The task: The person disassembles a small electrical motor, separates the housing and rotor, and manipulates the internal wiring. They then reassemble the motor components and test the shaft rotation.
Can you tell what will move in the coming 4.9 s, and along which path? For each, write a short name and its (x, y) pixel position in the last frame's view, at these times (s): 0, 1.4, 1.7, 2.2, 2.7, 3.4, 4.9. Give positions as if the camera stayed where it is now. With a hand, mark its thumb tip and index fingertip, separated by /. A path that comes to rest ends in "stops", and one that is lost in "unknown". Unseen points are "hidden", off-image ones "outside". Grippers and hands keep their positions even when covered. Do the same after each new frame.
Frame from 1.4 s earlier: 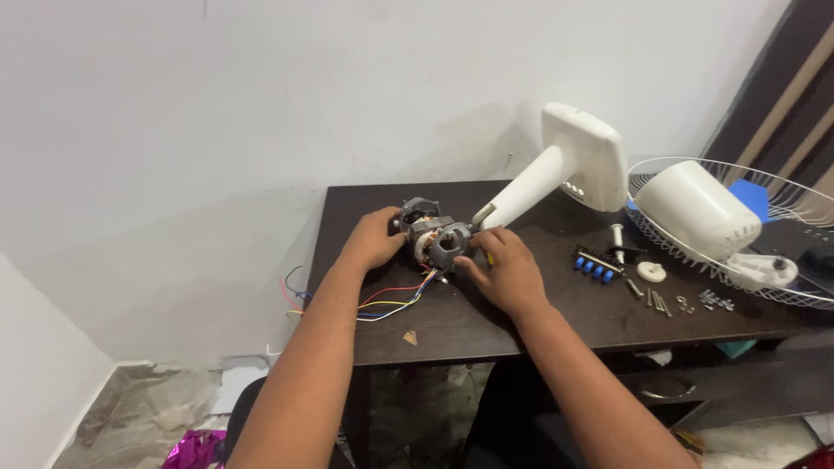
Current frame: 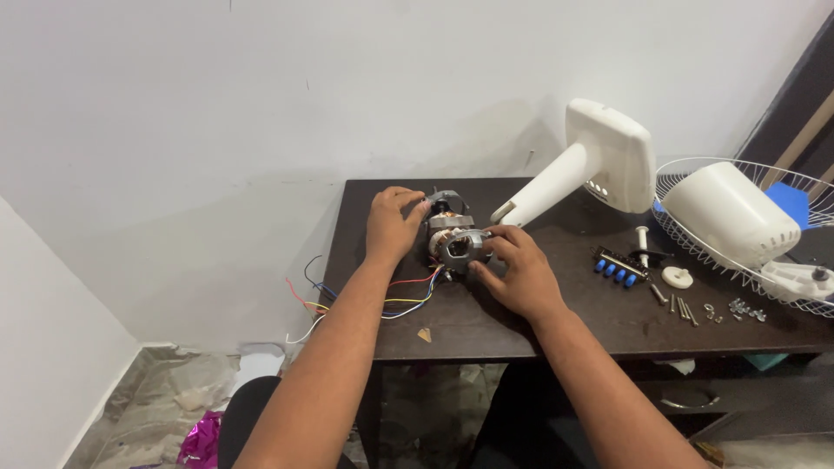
gray metal motor end cap: (463, 249) (465, 247) (466, 247) (469, 247) (461, 253) (449, 262) (454, 268)
bundle of colored motor wires: (404, 297) (404, 297) (404, 297) (404, 297) (404, 297) (404, 297) (361, 299)
left hand: (425, 204)/(419, 196) (429, 196)/(413, 179) (442, 204)/(420, 186) (459, 227)/(441, 202) (453, 223)/(444, 202) (450, 215)/(440, 199) (458, 299)/(432, 245)
right hand: (474, 266)/(482, 250) (488, 248)/(484, 228) (497, 242)/(489, 226) (487, 251)/(485, 228) (479, 249)/(487, 248) (471, 285)/(460, 280) (463, 279)/(474, 256)

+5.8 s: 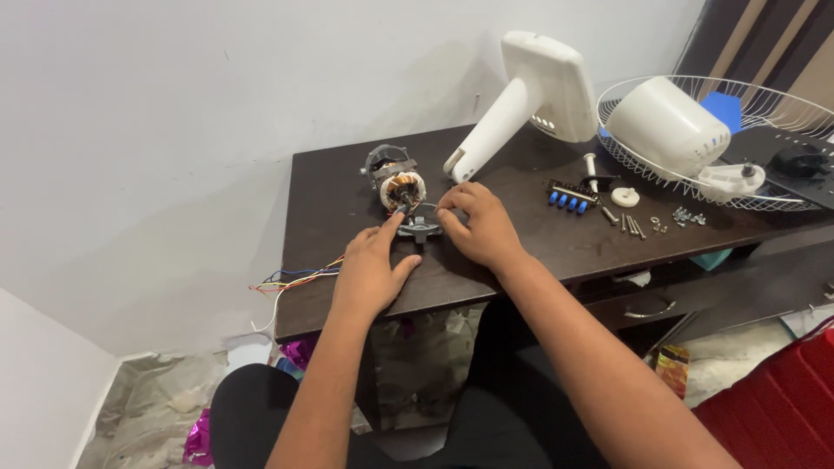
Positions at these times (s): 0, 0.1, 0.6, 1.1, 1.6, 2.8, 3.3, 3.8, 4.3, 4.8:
gray metal motor end cap: (421, 224) (421, 225) (420, 225) (417, 223) (429, 205) (441, 212) (447, 202) stops
left hand: (418, 261)/(396, 214) (420, 261)/(397, 212) (421, 260)/(396, 210) (418, 260)/(385, 211) (411, 258)/(392, 225) (412, 229)/(410, 213) (415, 203)/(412, 212) (399, 202)/(410, 208) (422, 221)/(415, 213) (424, 217)/(411, 224)
right hand: (442, 214)/(444, 212) (440, 216)/(445, 213) (430, 229)/(437, 222) (428, 239)/(441, 221) (447, 203)/(451, 196) (459, 202)/(452, 190) (465, 196)/(459, 185) (458, 203)/(456, 189) (462, 200)/(458, 187) (462, 196)/(460, 191)

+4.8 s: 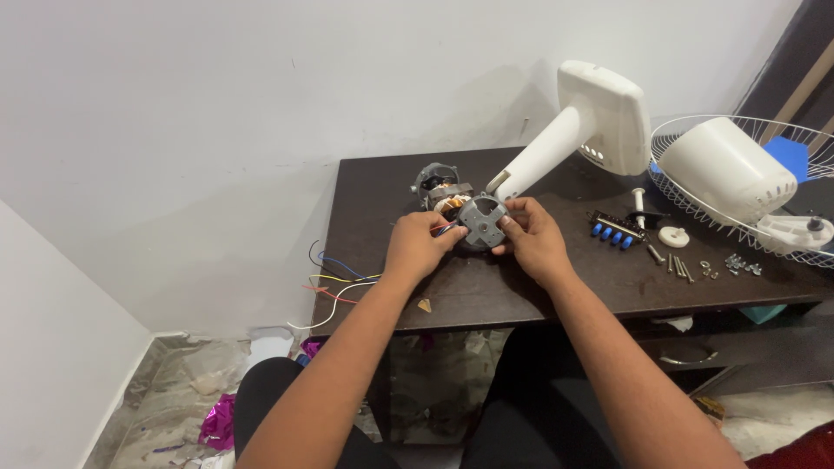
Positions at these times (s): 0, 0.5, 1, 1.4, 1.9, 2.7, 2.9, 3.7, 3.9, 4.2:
gray metal motor end cap: (482, 223) (485, 224) (481, 223) (476, 222) (473, 224) (478, 239) (466, 242) (454, 248) (445, 246) (426, 234)
bundle of colored motor wires: (345, 285) (338, 285) (342, 284) (343, 279) (346, 283) (342, 277) (342, 278) (349, 270) (346, 267) (444, 224)
left hand: (463, 233)/(449, 238) (452, 240)/(458, 235) (459, 231)/(459, 232) (449, 220)/(450, 240) (447, 227)/(446, 222) (464, 225)/(461, 214) (475, 244)/(458, 222) (433, 231)/(434, 216) (427, 225)/(429, 215) (406, 214)/(409, 206)
right hand: (502, 216)/(501, 210) (504, 216)/(503, 210) (501, 221)/(502, 212) (497, 223)/(498, 210) (491, 227)/(493, 213) (480, 234)/(483, 211) (470, 247)/(466, 217) (489, 233)/(478, 210) (473, 241)/(474, 229) (485, 223)/(490, 219)

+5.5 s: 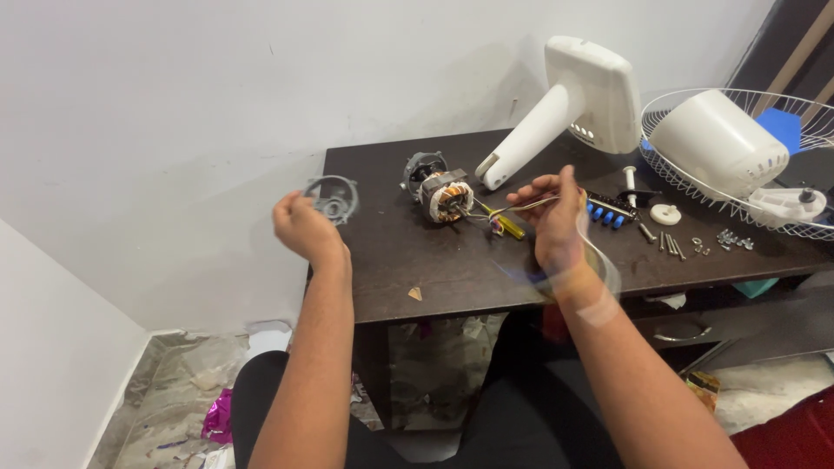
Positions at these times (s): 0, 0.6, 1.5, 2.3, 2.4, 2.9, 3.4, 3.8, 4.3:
fan motor with copper windings: (439, 189) (439, 189) (459, 184) (429, 177) (430, 178) (430, 181) (427, 181) stops
gray metal motor end cap: (331, 201) (387, 228) (421, 240) stops
bundle of colored motor wires: (554, 215) (534, 259) (482, 266) (484, 265) (481, 265) (485, 266) (486, 263) stops
left hand: (304, 203)/(305, 191) (368, 211)/(387, 199) (460, 196)/(438, 163) (395, 195)/(390, 178) (398, 196)/(392, 178) (401, 201)/(399, 195) (404, 202)/(401, 189) (404, 203)/(397, 184) (398, 199)/(401, 187)
right hand: (573, 168)/(540, 184) (491, 209)/(495, 208) (476, 230)/(473, 221) (465, 232)/(462, 203) (469, 234)/(460, 207) (469, 237)/(463, 205) (468, 232)/(464, 203) (463, 236)/(468, 196) (465, 226)/(469, 214)

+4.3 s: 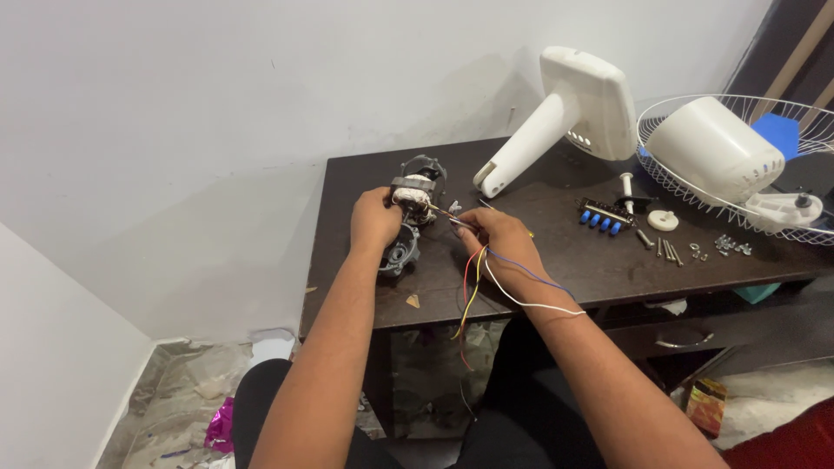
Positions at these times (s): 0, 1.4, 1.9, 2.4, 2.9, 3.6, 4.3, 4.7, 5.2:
bundle of colored motor wires: (480, 266) (488, 277) (492, 272) (503, 266) (533, 259) (578, 255) (468, 253) (485, 243) (508, 239)
left hand: (396, 206)/(398, 195) (396, 202)/(401, 203) (401, 205)/(400, 197) (391, 177)/(380, 168) (439, 227)/(465, 205) (456, 216)/(464, 208) (451, 206)/(447, 192) (432, 211)/(448, 190) (454, 223)/(457, 203)
right hand: (461, 233)/(464, 221) (464, 248)/(481, 256) (477, 251)/(481, 245) (478, 238)/(480, 238) (503, 229)/(491, 224) (542, 212)/(526, 212) (446, 230)/(460, 208) (456, 214)/(464, 208) (472, 205)/(468, 210)

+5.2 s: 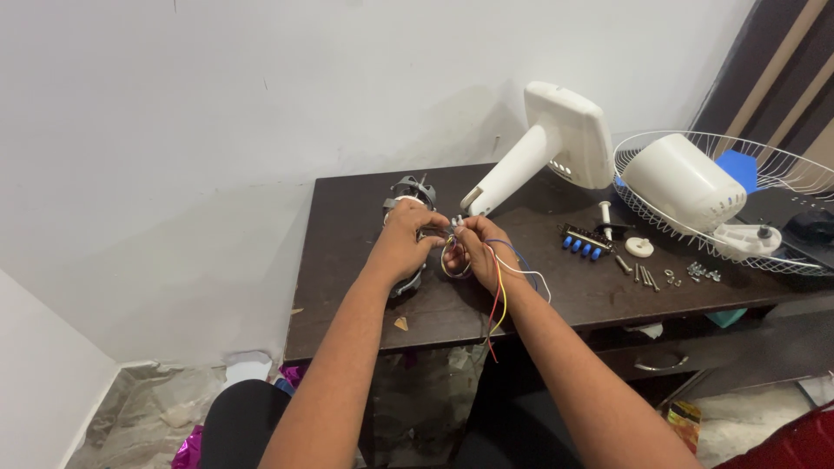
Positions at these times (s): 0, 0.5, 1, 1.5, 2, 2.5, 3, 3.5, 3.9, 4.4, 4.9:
bundle of colored motor wires: (493, 261) (494, 262) (482, 262) (480, 265) (466, 271) (459, 270) (456, 266) (454, 269) (450, 270) (465, 263) (499, 271)
left hand: (441, 244)/(444, 225) (441, 237)/(443, 224) (439, 235)/(442, 222) (444, 224)/(444, 218) (441, 219)/(437, 219) (440, 222)/(442, 215) (443, 224)/(438, 221) (441, 218)/(433, 224) (440, 217)/(431, 222) (434, 230)/(439, 209) (433, 224)/(436, 208)
right hand: (459, 227)/(455, 232) (452, 242)/(441, 215) (448, 233)/(450, 236) (453, 228)/(451, 242) (436, 247)/(451, 232) (441, 237)/(453, 231) (441, 238)/(453, 226) (436, 236)/(452, 229) (434, 242)/(450, 233) (443, 226)/(452, 223) (493, 215)/(474, 215)

